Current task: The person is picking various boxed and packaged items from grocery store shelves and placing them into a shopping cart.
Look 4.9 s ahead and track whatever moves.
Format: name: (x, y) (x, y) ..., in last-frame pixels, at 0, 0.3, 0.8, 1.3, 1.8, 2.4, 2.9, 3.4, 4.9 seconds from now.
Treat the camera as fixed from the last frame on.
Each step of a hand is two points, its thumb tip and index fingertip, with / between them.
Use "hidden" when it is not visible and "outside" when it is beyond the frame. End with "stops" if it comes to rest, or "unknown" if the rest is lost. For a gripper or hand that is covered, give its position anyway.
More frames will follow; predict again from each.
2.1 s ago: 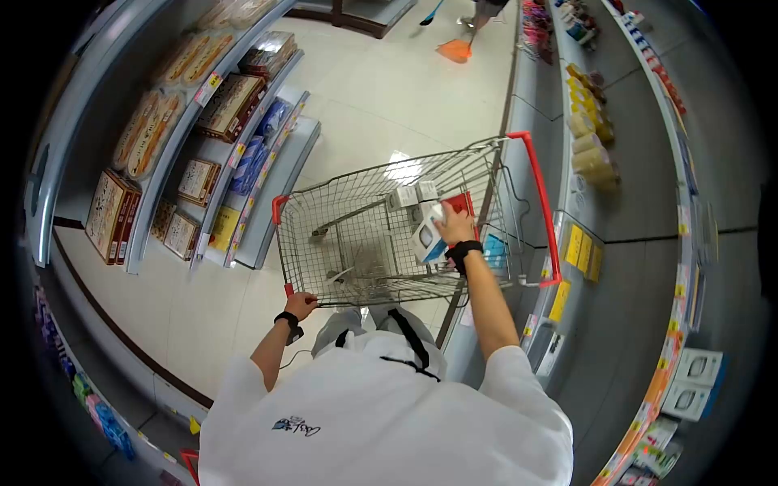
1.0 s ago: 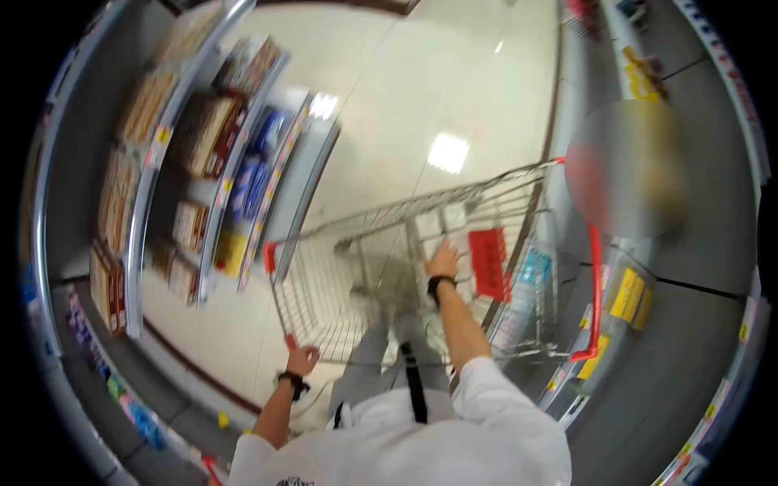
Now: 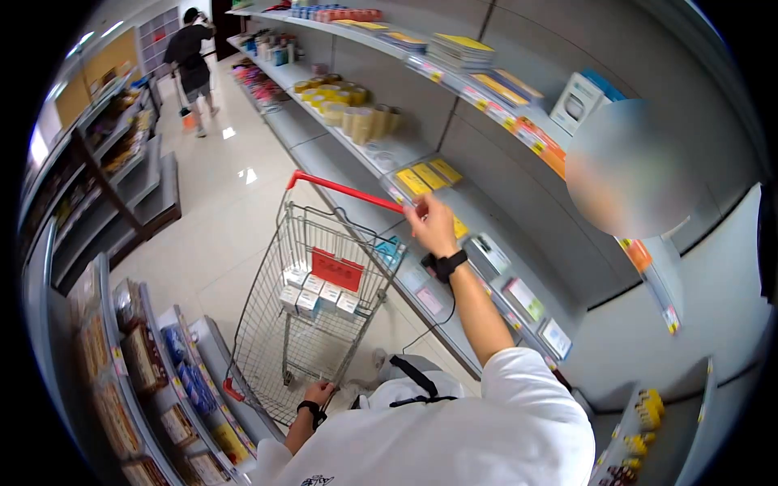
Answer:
large white and blue light bulb box: (610, 122) (610, 122) (610, 122) (600, 127) (601, 126) (600, 127) (599, 129) (597, 131) (318, 291)
left hand: (333, 382)/(330, 383) (337, 377)/(334, 379) (333, 374)/(330, 378) (330, 375)/(331, 384) (331, 374)/(332, 381) (332, 375)/(331, 383) (333, 374)/(329, 382) (334, 373)/(330, 377) (330, 330)/(290, 310)
right hand: (407, 205)/(416, 203) (513, 143)/(521, 144) (587, 80)/(596, 78) (605, 105)/(607, 98) (608, 114)/(612, 98) (603, 123)/(611, 97) (604, 115)/(611, 97) (595, 102)/(615, 98) (316, 280)/(325, 252)

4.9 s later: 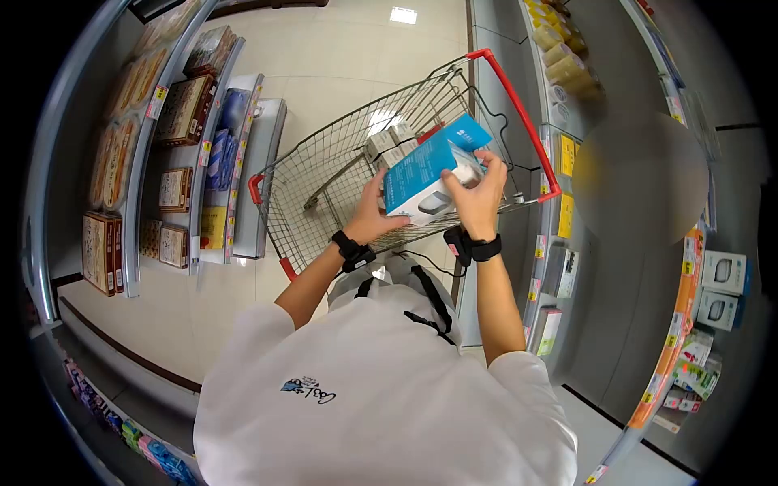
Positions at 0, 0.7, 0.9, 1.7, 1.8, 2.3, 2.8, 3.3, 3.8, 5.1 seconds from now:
large white and blue light bulb box: (435, 176) (398, 178) (372, 181) (351, 157) (350, 158) (362, 154) stops
left hand: (412, 220)/(389, 166) (376, 207)/(363, 183) (345, 221)/(330, 210) (328, 262)/(318, 253) (329, 259)/(319, 250) (329, 244)/(324, 236) (350, 217)/(348, 209) (401, 247)/(401, 234) (406, 243)/(404, 238) (406, 241)/(400, 241)
right hand: (451, 168)/(483, 152) (423, 164)/(419, 147) (385, 179)/(388, 155) (365, 160)/(354, 135) (367, 159)/(357, 135) (373, 163)/(381, 148) (428, 161)/(441, 154) (572, 242)/(581, 235) unknown

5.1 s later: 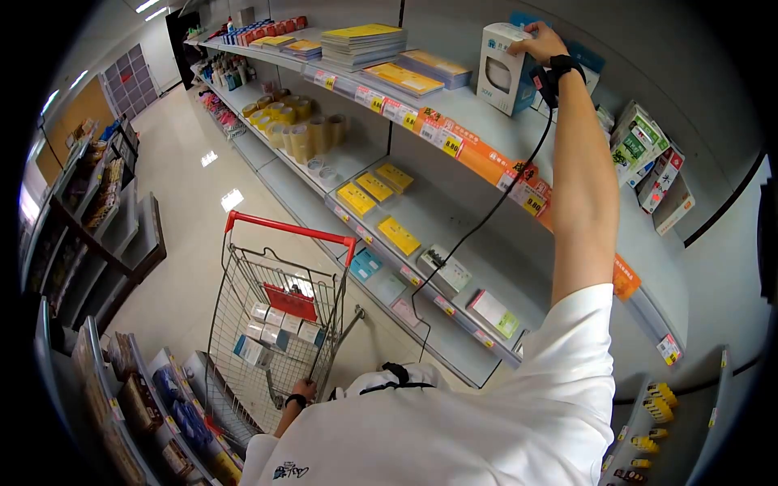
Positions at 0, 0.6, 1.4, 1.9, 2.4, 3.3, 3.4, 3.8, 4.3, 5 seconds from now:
large white and blue light bulb box: (507, 67) (242, 137) (234, 381) (245, 379) (243, 379) (242, 370) stops
large white and blue light bulb box: (581, 75) (581, 75) (581, 75) (581, 75) (581, 75) (581, 75) (581, 75) (581, 75) (581, 75) (563, 98)
left hand: (314, 380)/(314, 382) (305, 410)/(300, 405) (293, 446)/(289, 446) (292, 447)/(286, 445) (293, 447)/(288, 445) (299, 447)/(293, 444) (301, 445)/(295, 440) (297, 427)/(294, 420) (307, 404)/(304, 405) (308, 394)/(305, 396)
right hand: (511, 48)/(525, 27) (226, 130)/(218, 75) (241, 383)/(221, 373) (246, 370)/(235, 372) (245, 370)/(234, 371) (234, 339)/(234, 334) (237, 324)/(239, 319) (281, 221)/(298, 218) (500, 25)/(520, 24) (560, 60)/(574, 55)

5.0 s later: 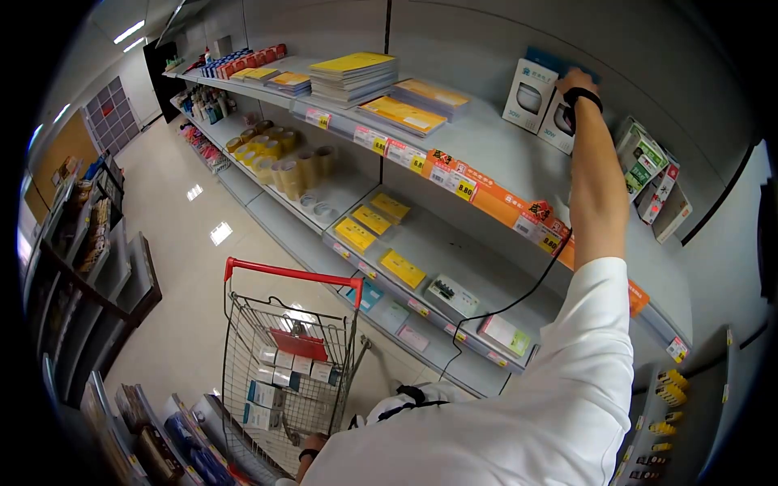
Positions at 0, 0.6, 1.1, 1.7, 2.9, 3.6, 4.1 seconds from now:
large white and blue light bulb box: (564, 119) (568, 113) (387, 63) (258, 396) (291, 399) stops
left hand: (331, 434)/(328, 436) (333, 439)/(328, 440) (329, 464)/(320, 458) (331, 484)/(319, 478) (323, 481)/(318, 480) (329, 479)/(323, 479) (325, 475)/(321, 475)
right hand: (560, 80)/(572, 73) (561, 57)/(582, 47) outside (240, 405)/(227, 368) (290, 410)/(281, 390) (279, 373)/(275, 345) (422, 123)/(456, 81)

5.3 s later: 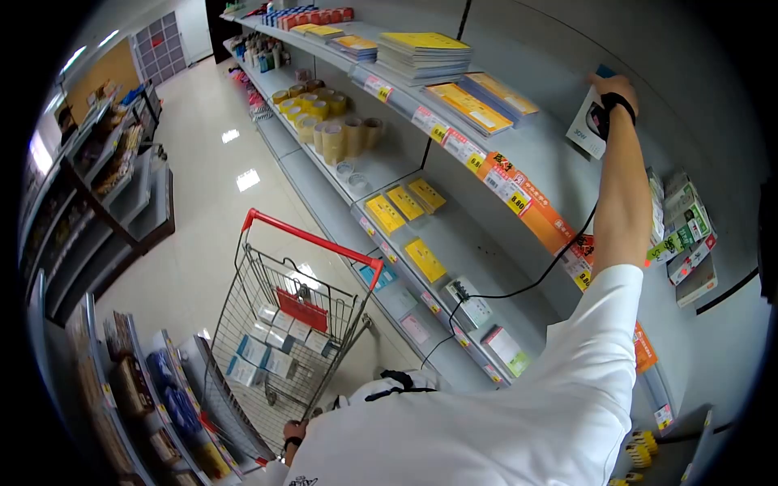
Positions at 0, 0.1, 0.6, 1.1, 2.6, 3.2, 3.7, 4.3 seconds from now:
large white and blue light bulb box: (592, 118) (592, 101) (338, 158) (278, 349) (266, 380) stops
left hand: (308, 418)/(300, 422) (308, 418)/(300, 421) (296, 421)/(291, 415) (272, 423)/(273, 422) (283, 457)/(284, 457) (276, 446)/(275, 444) (260, 394)/(261, 391) (367, 376)/(371, 366)
right hand: (590, 73)/(609, 83) (591, 56)/(612, 65) (332, 121)/(378, 65) (266, 347)/(267, 320) (267, 392)/(268, 373) (265, 390)/(262, 373) (249, 370)/(254, 358) (475, 388)/(489, 382)

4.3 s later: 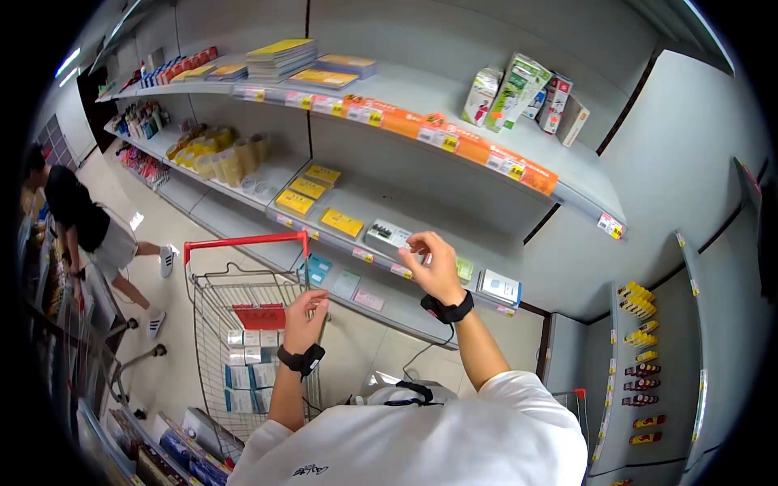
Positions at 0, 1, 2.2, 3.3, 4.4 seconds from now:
small white carton with red figure: (480, 98) (471, 102) (469, 97) (254, 262) (220, 330)
small white and green carton: (495, 78) (495, 78) (495, 78) (473, 103) (236, 140)
left hand: (324, 299)/(324, 290) (494, 79)/(492, 69) (485, 84)/(474, 76) (222, 258)/(226, 250) (198, 343)/(194, 330)
right hand: (403, 248)/(412, 241) (489, 277)/(491, 275) (481, 268)/(483, 264) (463, 66)/(469, 62) (266, 98)/(262, 79)

